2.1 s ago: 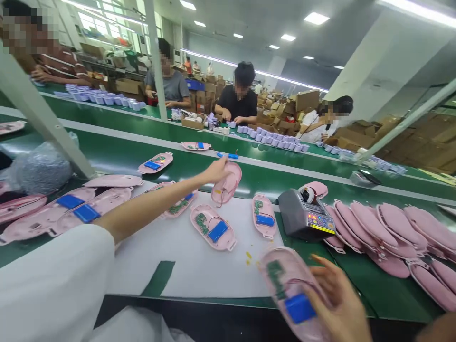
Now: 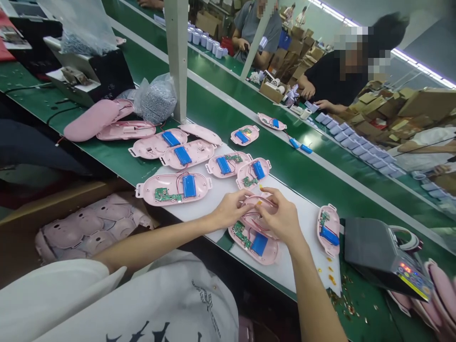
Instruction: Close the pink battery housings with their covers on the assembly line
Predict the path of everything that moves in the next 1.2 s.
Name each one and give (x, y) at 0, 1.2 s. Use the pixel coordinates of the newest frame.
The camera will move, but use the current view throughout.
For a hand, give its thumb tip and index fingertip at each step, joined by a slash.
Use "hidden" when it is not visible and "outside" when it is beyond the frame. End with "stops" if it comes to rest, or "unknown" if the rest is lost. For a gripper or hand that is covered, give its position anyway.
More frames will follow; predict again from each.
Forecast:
right hand: (258, 206)/(262, 192) (265, 207)/(271, 207)

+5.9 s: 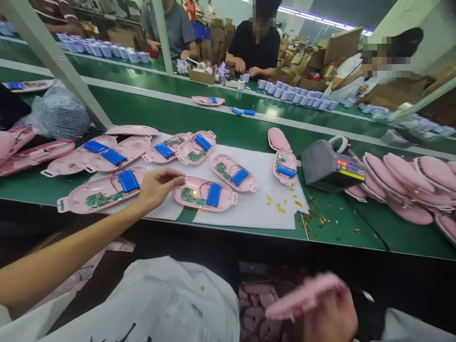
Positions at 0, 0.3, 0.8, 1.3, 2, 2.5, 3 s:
pink housing with battery and circuit board: (205, 195) (203, 203) (198, 201) stops
pink oval cover: hidden (218, 191) (189, 177) (191, 184) (196, 185) (200, 180) (204, 175)
left hand: (188, 179)/(185, 179) (180, 179)/(182, 182) (182, 175)/(176, 167) (183, 179)/(186, 178) (180, 179)/(181, 174) unknown

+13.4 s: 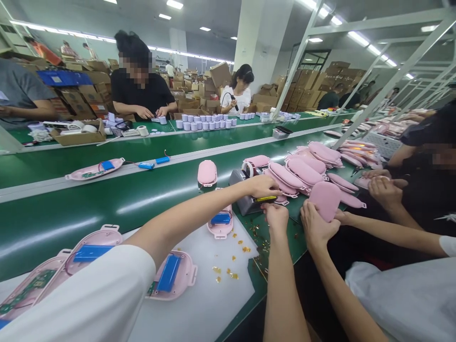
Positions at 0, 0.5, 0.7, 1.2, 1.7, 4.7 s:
pink housing with battery and circuit board: (167, 275) (167, 275) (167, 275) (167, 275) (167, 275) (150, 333)
left hand: (282, 196)/(275, 197) (268, 192)/(275, 193) (266, 198)/(274, 196) (268, 197)/(276, 196) (263, 187)/(269, 185) outside/(113, 337)
right hand: (309, 207)/(317, 213) (322, 222)/(307, 214) (316, 216)/(305, 208) (271, 226)/(268, 236) (254, 236)/(257, 245) unknown

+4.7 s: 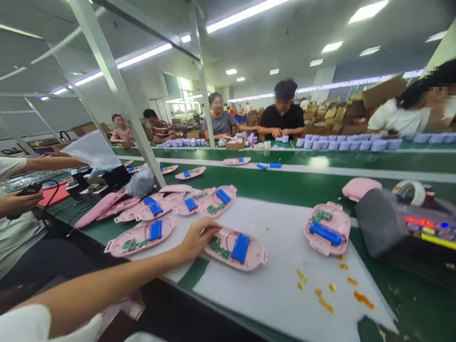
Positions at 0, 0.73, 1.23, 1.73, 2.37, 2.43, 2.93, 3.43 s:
pink housing with battery and circuit board: (233, 249) (215, 252) (209, 265) (214, 264) stops
pink oval cover: hidden hidden (247, 256) (236, 228) (229, 238) (231, 240) (224, 238) (226, 235)
left hand: (216, 229)/(218, 231) (206, 238)/(210, 240) (195, 231)/(204, 232) (190, 227)/(195, 231) (204, 229)/(205, 223) (204, 227)/(206, 224) (206, 225)/(210, 222) (206, 225)/(209, 222)

